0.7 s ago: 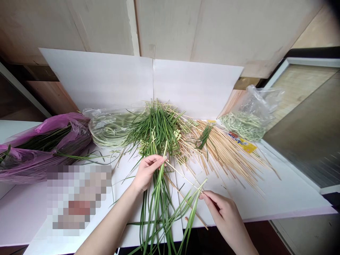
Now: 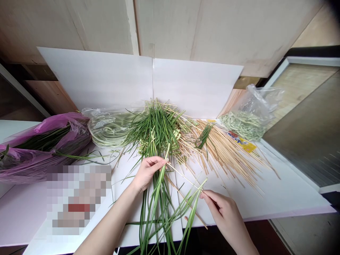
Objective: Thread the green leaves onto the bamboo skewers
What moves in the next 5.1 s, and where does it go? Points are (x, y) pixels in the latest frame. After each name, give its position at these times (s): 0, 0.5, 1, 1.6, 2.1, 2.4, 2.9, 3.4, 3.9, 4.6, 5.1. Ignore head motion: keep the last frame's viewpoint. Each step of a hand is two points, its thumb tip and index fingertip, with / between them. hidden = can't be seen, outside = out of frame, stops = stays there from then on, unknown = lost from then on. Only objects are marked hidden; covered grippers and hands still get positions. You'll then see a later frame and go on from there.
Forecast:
bamboo skewer with green leaves: (190, 181) (190, 181) (184, 181) (182, 179) (183, 180) (182, 181) (182, 181) (180, 183) (180, 183) (181, 182) (183, 180)
green chive stalk: (158, 190) (159, 191) (165, 197) (170, 207) (170, 208) (170, 209) (170, 208) stops
green chive stalk: hidden hidden hidden hidden hidden (146, 189) (144, 190) (145, 198) (141, 197) (139, 199) (139, 200)
left hand: (167, 161)/(167, 165) (168, 162)/(168, 166) (176, 171)/(174, 176) (162, 159)/(167, 156) (150, 152)/(151, 143) (151, 152)/(151, 150) (154, 151)/(153, 151) (159, 155)/(159, 155) (161, 158)/(160, 156) (163, 158)/(163, 157) (165, 159)/(164, 162)
right hand: (204, 194)/(200, 201) (204, 194)/(202, 203) (197, 194)/(194, 204) (193, 192)/(189, 199) (193, 193)/(189, 199) (193, 193)/(189, 199) (194, 194)/(189, 200) (193, 196)/(189, 203) (192, 196)/(192, 209) (194, 195)/(191, 204) (194, 193)/(191, 201)

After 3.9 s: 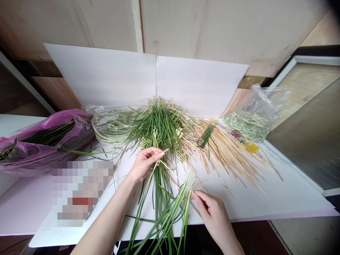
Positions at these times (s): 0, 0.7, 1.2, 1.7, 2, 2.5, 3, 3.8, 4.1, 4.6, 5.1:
green chive stalk: (143, 193) (141, 195) (141, 196) (157, 197) (159, 198) (160, 202) stops
left hand: (163, 155)/(163, 153) (165, 155)/(165, 155) (167, 157)/(166, 160) (183, 174)/(179, 178) (183, 176)/(182, 176) (159, 153)/(159, 145) (153, 151)/(153, 144) (162, 152)/(166, 151) (164, 155)/(169, 154) (164, 155)/(169, 154) (165, 157)/(166, 156)
right hand: (193, 194)/(193, 206) (196, 192)/(192, 201) (196, 191)/(192, 199) (194, 191)/(190, 198) (192, 192)/(188, 198) (192, 192)/(190, 200) stops

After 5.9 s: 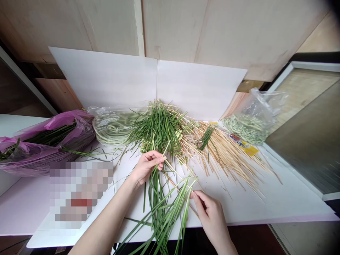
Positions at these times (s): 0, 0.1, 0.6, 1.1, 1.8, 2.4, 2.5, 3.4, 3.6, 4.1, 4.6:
bamboo skewer with green leaves: (183, 181) (183, 181) (183, 181) (183, 181) (183, 181) (183, 181) (183, 181) (181, 181) (181, 182) (197, 130) (156, 74)
green chive stalk: (152, 180) (152, 180) (152, 180) (152, 180) (152, 180) (152, 180) (152, 180) (162, 200) (165, 201) (178, 163) hidden
left hand: (164, 159)/(162, 159) (164, 158)/(162, 159) (165, 160)/(162, 160) (164, 158)/(161, 159) (164, 159)/(162, 161) (166, 159)/(165, 162) (165, 158)/(165, 159) (179, 177)/(178, 170) (173, 165)/(173, 167) (168, 122)/(170, 117) (136, 72)/(135, 76)
right hand: (194, 194)/(191, 203) (194, 194)/(192, 203) (194, 194)/(191, 203) (194, 195)/(192, 204) (195, 195)/(192, 204) (194, 194)/(190, 202) (195, 194)/(191, 202) (191, 194)/(187, 201) (191, 194)/(188, 201) (221, 146)/(214, 151) (256, 84)/(253, 75)

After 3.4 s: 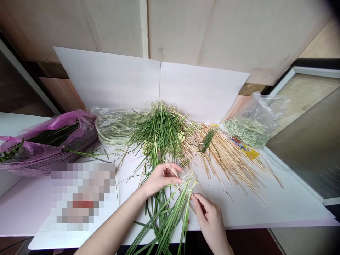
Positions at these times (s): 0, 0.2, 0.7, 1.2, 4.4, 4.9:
bamboo skewer with green leaves: (184, 184) (184, 186) (204, 136) (161, 78) hidden hidden
green chive stalk: (166, 203) (168, 204) (185, 168) hidden hidden hidden
left hand: (182, 181)/(181, 173) (177, 168)/(176, 170) (178, 128)/(179, 123) (141, 76)/(140, 79) (150, 155)/(148, 143) (148, 152)/(148, 151)
right hand: (193, 198)/(189, 204) (194, 198)/(191, 204) (227, 152)/(219, 155) (261, 92)/(259, 83) unknown

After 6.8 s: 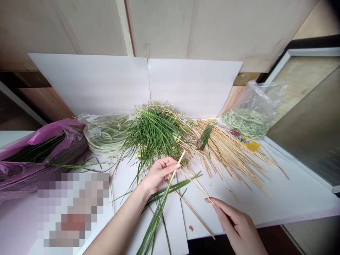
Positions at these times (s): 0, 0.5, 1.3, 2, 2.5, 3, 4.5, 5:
bamboo skewer: (198, 186) (198, 188) (223, 215) (206, 204) (207, 206) (206, 205) (203, 196) (227, 190)
green chive stalk with thick pale stem: (165, 197) (166, 199) (166, 199) (171, 207) (173, 209) (179, 211) (182, 218) (198, 211)
left hand: (180, 166)/(179, 167) (182, 169)/(180, 169) (180, 165)/(178, 167) (190, 178)/(187, 178) (193, 183)/(189, 182) (197, 189)/(193, 186) (206, 198)/(201, 197) (190, 179)/(185, 183)
right hand: (215, 208)/(205, 203) (214, 208)/(205, 204) (235, 216)/(226, 205) (212, 209)/(202, 205) (211, 208)/(201, 206) (212, 209)/(200, 205) (209, 207)/(205, 216) (237, 202)/(233, 213)

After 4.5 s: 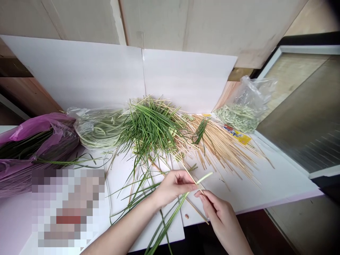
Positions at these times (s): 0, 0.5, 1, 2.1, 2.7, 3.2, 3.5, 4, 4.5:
bamboo skewer: (198, 186) (220, 180) (217, 181) (201, 179) stops
green chive stalk with thick pale stem: (178, 208) (192, 200) (194, 198) (188, 198) stops
thin green chive stalk: hidden (151, 185) (151, 182) (158, 177) (164, 177) (162, 179) stops
left hand: (200, 188)/(196, 188) (185, 171)/(180, 175) (182, 168)/(182, 171) (178, 159)/(179, 156) (177, 158)/(178, 161) (173, 155)/(176, 154) (175, 155)/(179, 157) (177, 157)/(180, 160) (178, 159)/(179, 163)
right hand: (203, 196)/(199, 205) (228, 190)/(224, 200) (226, 190)/(221, 199) (213, 192)/(210, 201) stops

